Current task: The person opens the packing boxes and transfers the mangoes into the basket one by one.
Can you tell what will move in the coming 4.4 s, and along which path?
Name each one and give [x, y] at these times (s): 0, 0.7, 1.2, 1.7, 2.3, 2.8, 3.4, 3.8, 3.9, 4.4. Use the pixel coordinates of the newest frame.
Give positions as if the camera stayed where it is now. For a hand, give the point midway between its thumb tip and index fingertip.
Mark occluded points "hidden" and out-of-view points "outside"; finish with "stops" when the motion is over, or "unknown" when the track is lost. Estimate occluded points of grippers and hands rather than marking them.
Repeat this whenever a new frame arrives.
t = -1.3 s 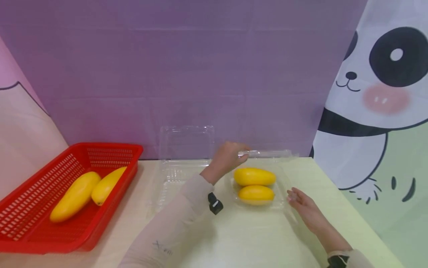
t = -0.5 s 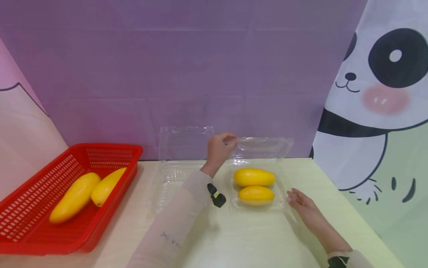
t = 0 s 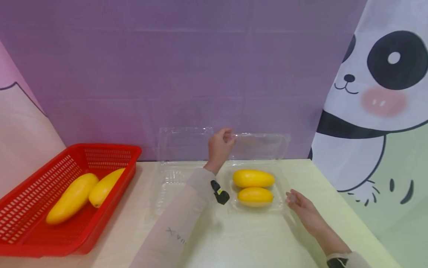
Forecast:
medium yellow mango: [253, 179] [253, 179] [253, 179] [253, 179] [253, 179] [253, 179] [255, 179] [256, 178] [257, 177] [255, 168]
left hand: [235, 134] [230, 135] [231, 146] [237, 148] [249, 170] [254, 173] [257, 177] [260, 174] [257, 175] [251, 168]

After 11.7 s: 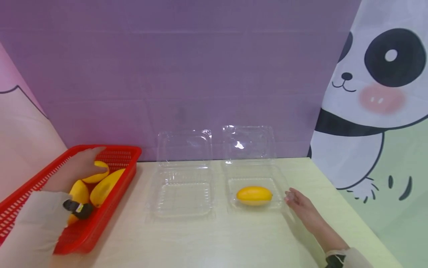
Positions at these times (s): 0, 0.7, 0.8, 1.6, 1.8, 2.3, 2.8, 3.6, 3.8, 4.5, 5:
left hand: [112, 161] [129, 159] [131, 159] [148, 162] [155, 163] [176, 165] [189, 170] [208, 177] [215, 179] [234, 182] [247, 184]

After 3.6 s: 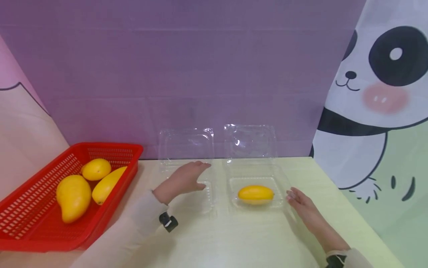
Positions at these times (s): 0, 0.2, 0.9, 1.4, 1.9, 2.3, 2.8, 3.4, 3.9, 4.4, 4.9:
left hand: [209, 176] [217, 178] [236, 180] [248, 183] [252, 185] [255, 188] [256, 190] [259, 192] [262, 193] [262, 192] [258, 184]

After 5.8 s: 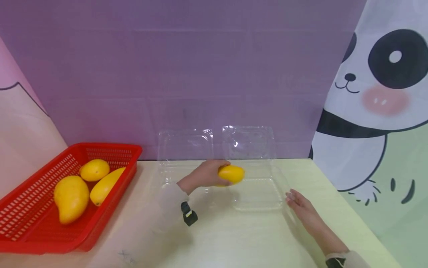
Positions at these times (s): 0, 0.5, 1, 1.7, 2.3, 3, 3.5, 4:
small yellow mango: [229, 175] [206, 163] [182, 158] [151, 154] [123, 154] [111, 153] [113, 158] [115, 161]
left hand: [233, 174] [211, 165] [187, 158] [156, 154] [129, 153] [118, 153] [119, 159] [123, 166]

